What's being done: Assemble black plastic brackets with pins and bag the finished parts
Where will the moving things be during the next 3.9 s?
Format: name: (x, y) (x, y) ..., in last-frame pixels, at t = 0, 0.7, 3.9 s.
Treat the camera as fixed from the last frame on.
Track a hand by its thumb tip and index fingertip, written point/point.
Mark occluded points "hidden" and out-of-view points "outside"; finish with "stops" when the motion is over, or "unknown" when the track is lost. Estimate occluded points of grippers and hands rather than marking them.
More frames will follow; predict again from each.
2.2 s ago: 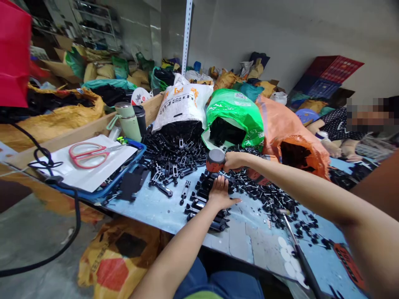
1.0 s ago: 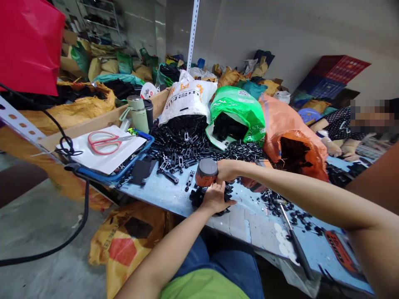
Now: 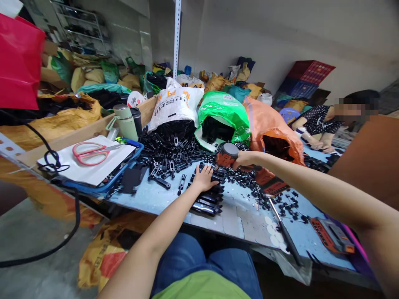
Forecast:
orange and grey cordless drill: (238, 161) (240, 166) (346, 228)
left hand: (211, 183)/(206, 171) (209, 180)/(207, 170) (195, 205)/(192, 196)
right hand: (227, 170)/(225, 168) (233, 175)/(233, 175) (243, 177)/(243, 172)

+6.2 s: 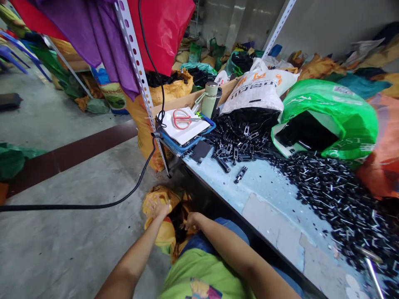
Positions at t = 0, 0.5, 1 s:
right hand: (171, 219)/(173, 217) (187, 208)/(188, 211) (179, 202)/(180, 204)

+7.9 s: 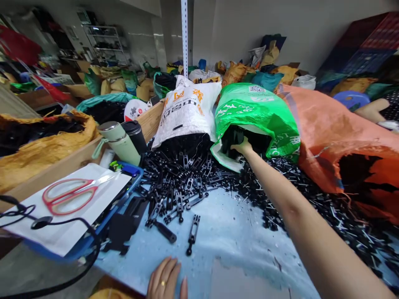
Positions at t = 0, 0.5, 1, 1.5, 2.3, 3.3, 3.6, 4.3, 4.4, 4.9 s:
black plastic bracket base: (237, 140) (285, 169) outside outside outside outside outside outside outside outside
black slotted bracket arm: (193, 233) (193, 233) (223, 256) outside outside hidden hidden hidden hidden hidden
right hand: (223, 148)/(237, 138) (273, 183)/(282, 174) outside outside/(292, 298) outside (363, 194)/(352, 191) (381, 197)/(368, 192) outside outside outside

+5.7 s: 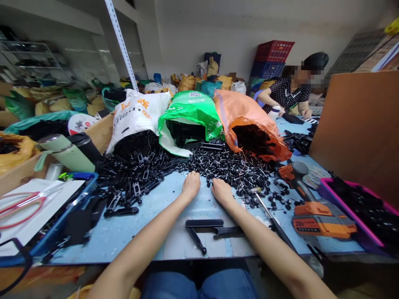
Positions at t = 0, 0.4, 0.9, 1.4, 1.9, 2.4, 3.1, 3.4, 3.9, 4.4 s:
black plastic bracket base: (204, 223) (204, 223) (206, 222) (205, 223) (206, 224) (219, 280) (179, 187) stops
black plastic bracket base: (213, 146) (213, 146) (213, 146) (213, 146) (213, 146) (213, 146) (204, 144) (204, 154) (203, 203) (200, 227)
black slotted bracket arm: hidden hidden hidden hidden hidden hidden hidden hidden (157, 195) (180, 231)
black-headed metal pin: hidden (226, 204) (223, 219) hidden hidden hidden hidden hidden hidden hidden
left hand: (189, 178)/(191, 178) (173, 219)/(176, 226) (182, 222)/(185, 219) (196, 232)/(198, 217) (214, 239)/(211, 220) (195, 279)/(203, 275) (178, 185)/(173, 179) (145, 181)/(145, 179) (144, 197)/(144, 195) (160, 228)/(167, 225)
right hand: (207, 185)/(207, 184) (221, 206)/(218, 204) (217, 218)/(216, 220) (218, 233)/(212, 218) (221, 236)/(213, 220) (232, 270)/(217, 261) (199, 146)/(198, 139) (194, 155)/(195, 149) (193, 215)/(191, 203) (191, 235)/(186, 220)

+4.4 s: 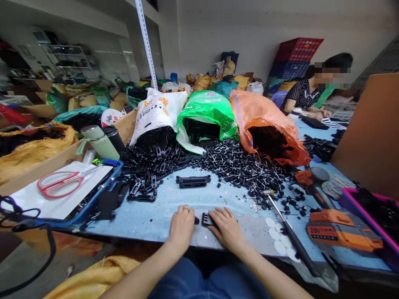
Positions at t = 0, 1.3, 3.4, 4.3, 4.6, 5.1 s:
black plastic bracket base: (211, 221) (219, 206) (208, 212) (202, 222) (201, 222) (217, 218)
black slotted bracket arm: (194, 220) (209, 202) (198, 220) hidden hidden (209, 229)
black plastic bracket arm: hidden hidden hidden (227, 237) (226, 232) (243, 227)
left hand: (176, 215)/(182, 214) (201, 204)/(201, 190) (194, 215)/(199, 205) (213, 228)/(212, 217) (217, 237)/(210, 220) (216, 186)/(216, 185)
right hand: (203, 226)/(199, 212) (209, 202)/(206, 186) (262, 150)/(263, 143) (229, 242)/(232, 237) (225, 234)/(228, 230) (233, 199)/(232, 197)

